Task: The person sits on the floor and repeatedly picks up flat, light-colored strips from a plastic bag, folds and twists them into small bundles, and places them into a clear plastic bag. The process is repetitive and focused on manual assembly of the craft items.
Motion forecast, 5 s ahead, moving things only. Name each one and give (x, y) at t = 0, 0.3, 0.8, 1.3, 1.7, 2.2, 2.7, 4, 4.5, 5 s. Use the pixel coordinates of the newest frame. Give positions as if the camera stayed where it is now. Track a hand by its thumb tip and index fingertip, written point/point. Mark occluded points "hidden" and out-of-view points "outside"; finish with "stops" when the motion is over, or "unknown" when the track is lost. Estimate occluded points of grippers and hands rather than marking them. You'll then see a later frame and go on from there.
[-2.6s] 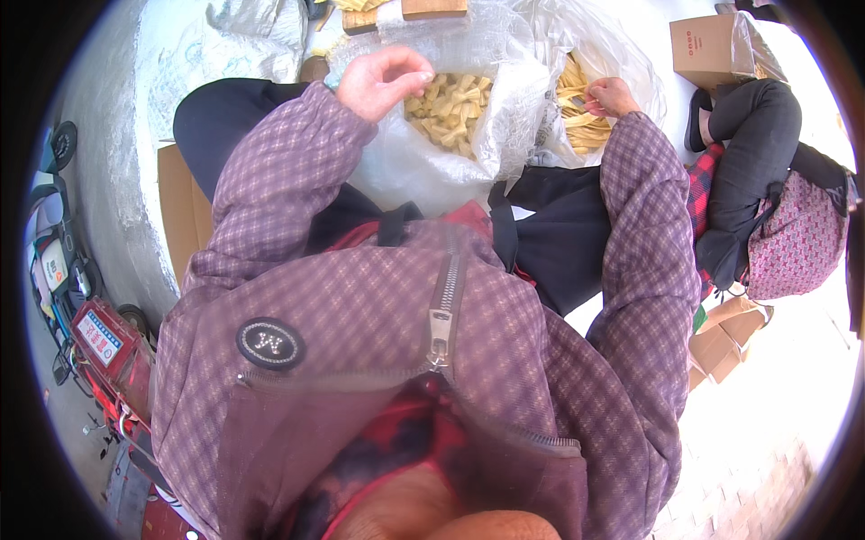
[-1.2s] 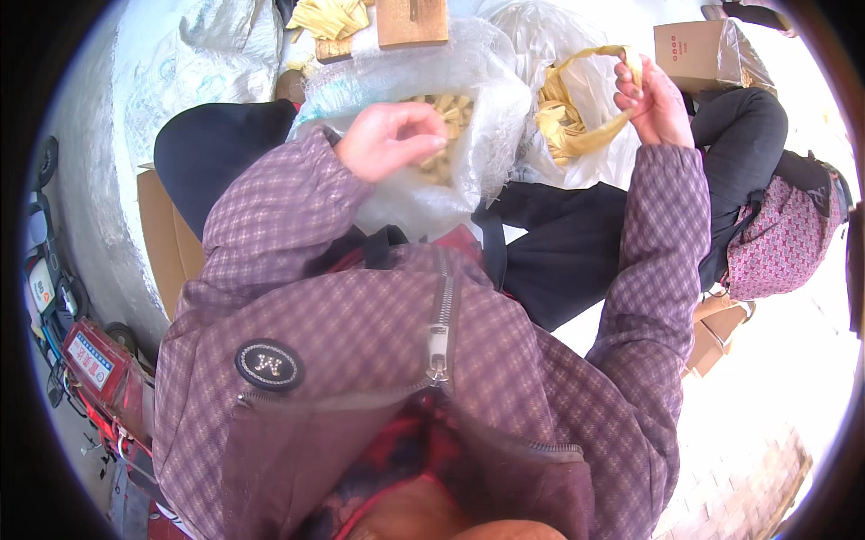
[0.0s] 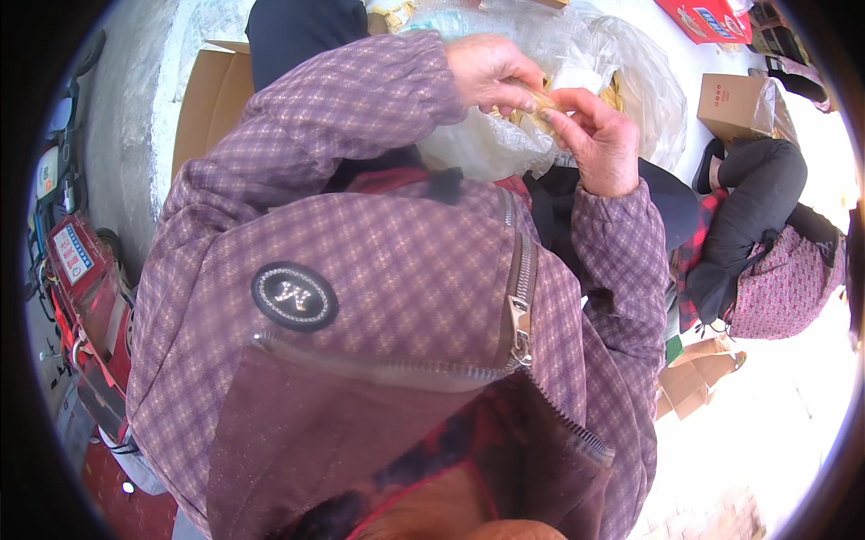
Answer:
long pale yellow strip: (538, 101) (542, 87) (581, 40) (585, 113) (568, 123) (551, 116) (549, 114) (525, 113) (554, 61) (595, 1)
left hand: (529, 106)/(534, 105) (513, 77)/(521, 65) (586, 53)/(578, 41) (574, 108)/(575, 121) (564, 118)/(590, 105) (542, 109)/(560, 102) (535, 109)/(554, 100) (543, 126)/(552, 114) (545, 38)/(546, 40) outside
right hand: (547, 123)/(553, 97) (556, 115)/(563, 96) (588, 70)/(592, 58) (585, 112)/(575, 116) (577, 122)/(563, 129) (559, 118)/(554, 111) (565, 122)/(553, 107) (558, 151)/(553, 139) (588, 90)/(583, 80) (602, 6)/(600, 2)

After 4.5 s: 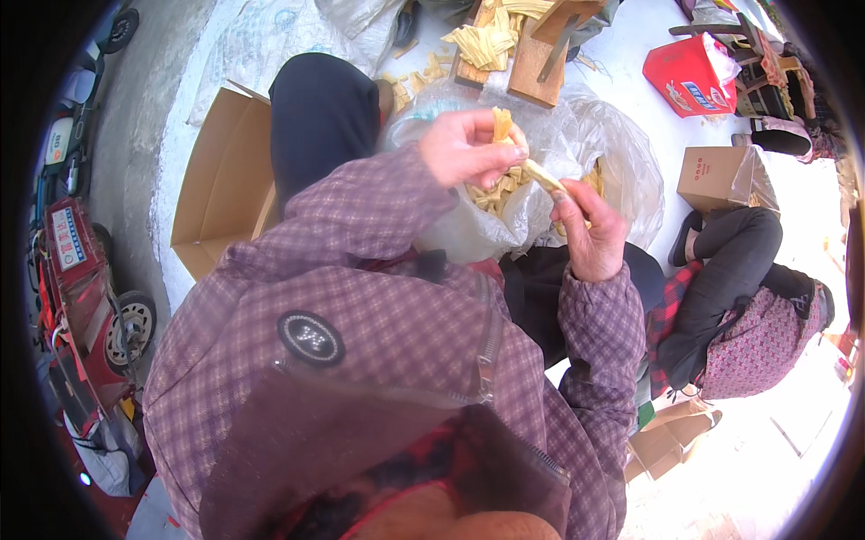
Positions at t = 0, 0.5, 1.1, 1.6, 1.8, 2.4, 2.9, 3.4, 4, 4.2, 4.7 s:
long pale yellow strip: (532, 167) (581, 94) (574, 196) (528, 212) (531, 194) (537, 201) (528, 215) (519, 223) (567, 56) (579, 99) (541, 194)
left hand: (525, 148)/(527, 148) (535, 67)/(533, 60) (552, 214)/(553, 217) (519, 197)/(543, 198) (526, 192)/(538, 187) (519, 196)/(535, 186) (516, 181)/(516, 195) (518, 208)/(521, 206) (540, 39)/(539, 40) (533, 60)/(530, 57) (544, 177)/(543, 204)
right hand: (561, 194)/(557, 183) (587, 101)/(586, 95) (564, 214)/(561, 198) (545, 205)/(522, 207) (535, 203)/(536, 192) (549, 201)/(534, 190) (546, 253)/(545, 242) (529, 249)/(525, 237) (579, 74)/(580, 68) (586, 113)/(585, 111) (533, 209)/(526, 195)

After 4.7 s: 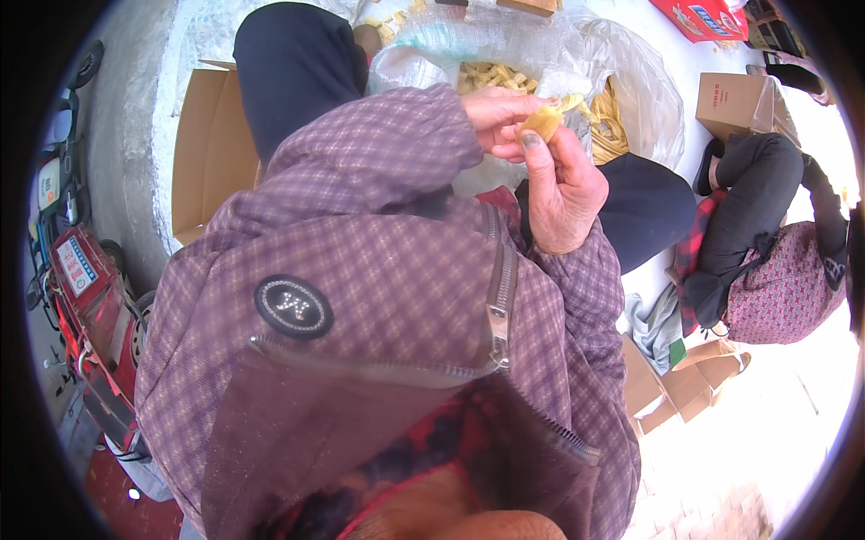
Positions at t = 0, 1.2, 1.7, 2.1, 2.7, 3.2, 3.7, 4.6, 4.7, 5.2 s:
long pale yellow strip: (546, 119) (550, 123) (548, 127) (544, 127) (525, 130) (546, 130) outside (603, 204) (585, 203) (582, 149)
left hand: (549, 100)/(552, 131) (536, 123)/(549, 114) (531, 134)/(538, 116) (544, 102)/(520, 119) (549, 154)/(554, 148) (546, 107)/(547, 108) outside (620, 170)/(614, 188) (620, 168)/(614, 187) (563, 165)/(573, 170)
right hand: (537, 134)/(528, 119) (559, 129)/(552, 112) (560, 123)/(545, 111) (548, 147)/(544, 136) (544, 171)/(541, 158) (576, 168)/(573, 159) (585, 4)/(587, 5) (594, 268)/(587, 231) (568, 284)/(562, 245) (591, 162)/(592, 146)

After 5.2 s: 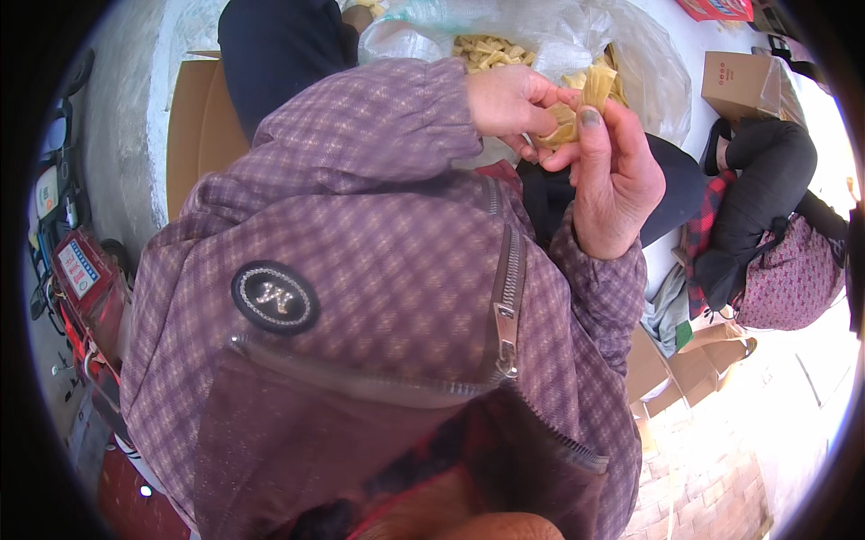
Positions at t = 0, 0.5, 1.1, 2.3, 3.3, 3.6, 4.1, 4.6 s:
long pale yellow strip: (578, 108) (580, 117) (561, 119) (554, 116) (536, 158) (544, 123) outside (534, 91)
left hand: (560, 127)/(572, 134) (572, 85)/(582, 92) (556, 105)/(596, 105) (540, 119)/(542, 106) (528, 140)/(532, 137) (527, 98)/(535, 93) outside (554, 83)/(556, 110)
right hand: (589, 119)/(589, 103) (590, 119)/(586, 93) (577, 113)/(549, 121) (563, 109)/(548, 99) (551, 183)/(549, 172) (572, 153)/(571, 138) outside (541, 109)/(530, 85)

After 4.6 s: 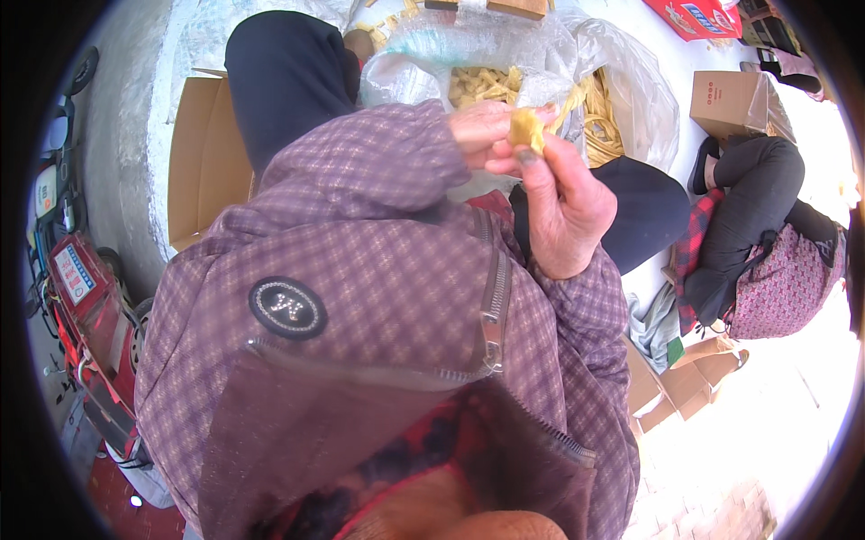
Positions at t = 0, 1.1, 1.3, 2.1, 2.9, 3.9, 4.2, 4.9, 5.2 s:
long pale yellow strip: (532, 128) (535, 162) (534, 144) (541, 130) (529, 154) (585, 4) (600, 93) (563, 177) (570, 165)
left hand: (551, 120)/(552, 144) (529, 151)/(556, 146) (524, 140)/(542, 133) (528, 153)/(526, 137) (532, 141)/(539, 142) outside (547, 86)/(541, 82) (573, 145)/(579, 157) (544, 174)/(562, 176)
right hand: (539, 149)/(530, 124) (552, 156)/(528, 159) (546, 150)/(543, 141) (542, 139)/(534, 132) (543, 186)/(545, 172) (594, 24)/(589, 18) (592, 115)/(578, 97) (548, 196)/(560, 180) (576, 163)/(573, 157)

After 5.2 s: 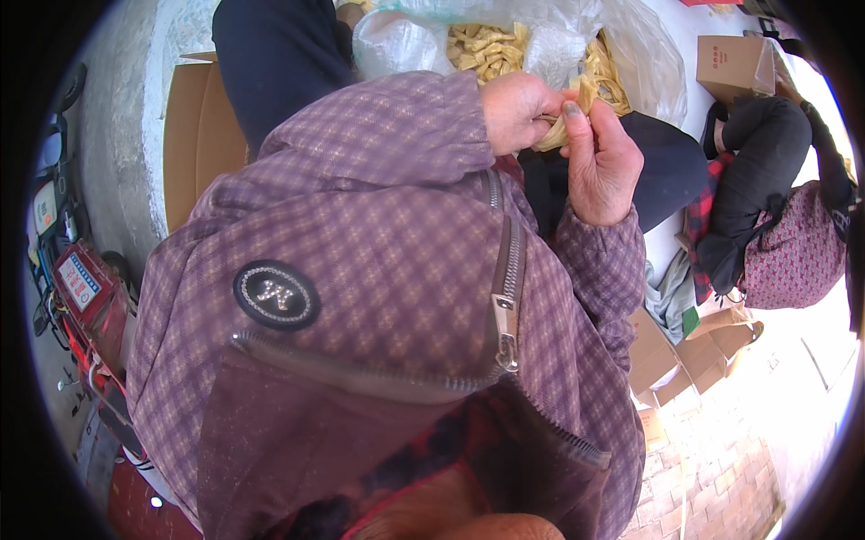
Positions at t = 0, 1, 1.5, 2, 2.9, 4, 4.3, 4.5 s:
long pale yellow strip: (568, 115) (549, 89) (545, 90) (552, 106) (535, 118) (535, 136) outside outside
left hand: (541, 127)/(561, 129) (530, 91)/(552, 81) (523, 91)/(540, 74) (522, 67)/(495, 89) (500, 69)/(476, 96) (517, 104)/(519, 105) outside outside
right hand: (573, 109)/(570, 104) (554, 102)/(554, 84) (561, 96)/(542, 77) (570, 148)/(565, 133) (560, 163)/(555, 152) (565, 167)/(561, 156) outside outside

